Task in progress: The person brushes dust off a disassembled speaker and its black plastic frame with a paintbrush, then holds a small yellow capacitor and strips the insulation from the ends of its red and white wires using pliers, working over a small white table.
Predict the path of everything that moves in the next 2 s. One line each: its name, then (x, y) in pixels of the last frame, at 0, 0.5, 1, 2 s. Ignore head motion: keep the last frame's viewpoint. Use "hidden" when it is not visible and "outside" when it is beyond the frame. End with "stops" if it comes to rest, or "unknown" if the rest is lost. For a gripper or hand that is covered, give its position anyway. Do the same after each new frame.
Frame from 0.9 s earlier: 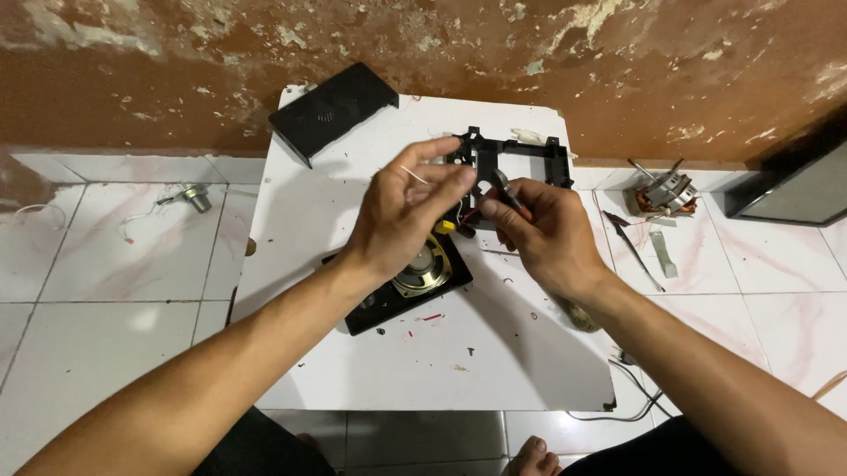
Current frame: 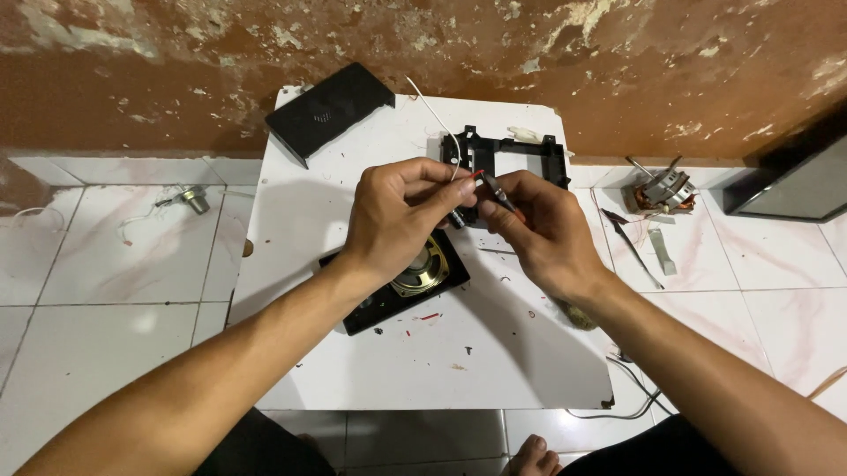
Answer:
yellow capacitor with red and white wires: (457, 209) (458, 211) (458, 212) (465, 186)

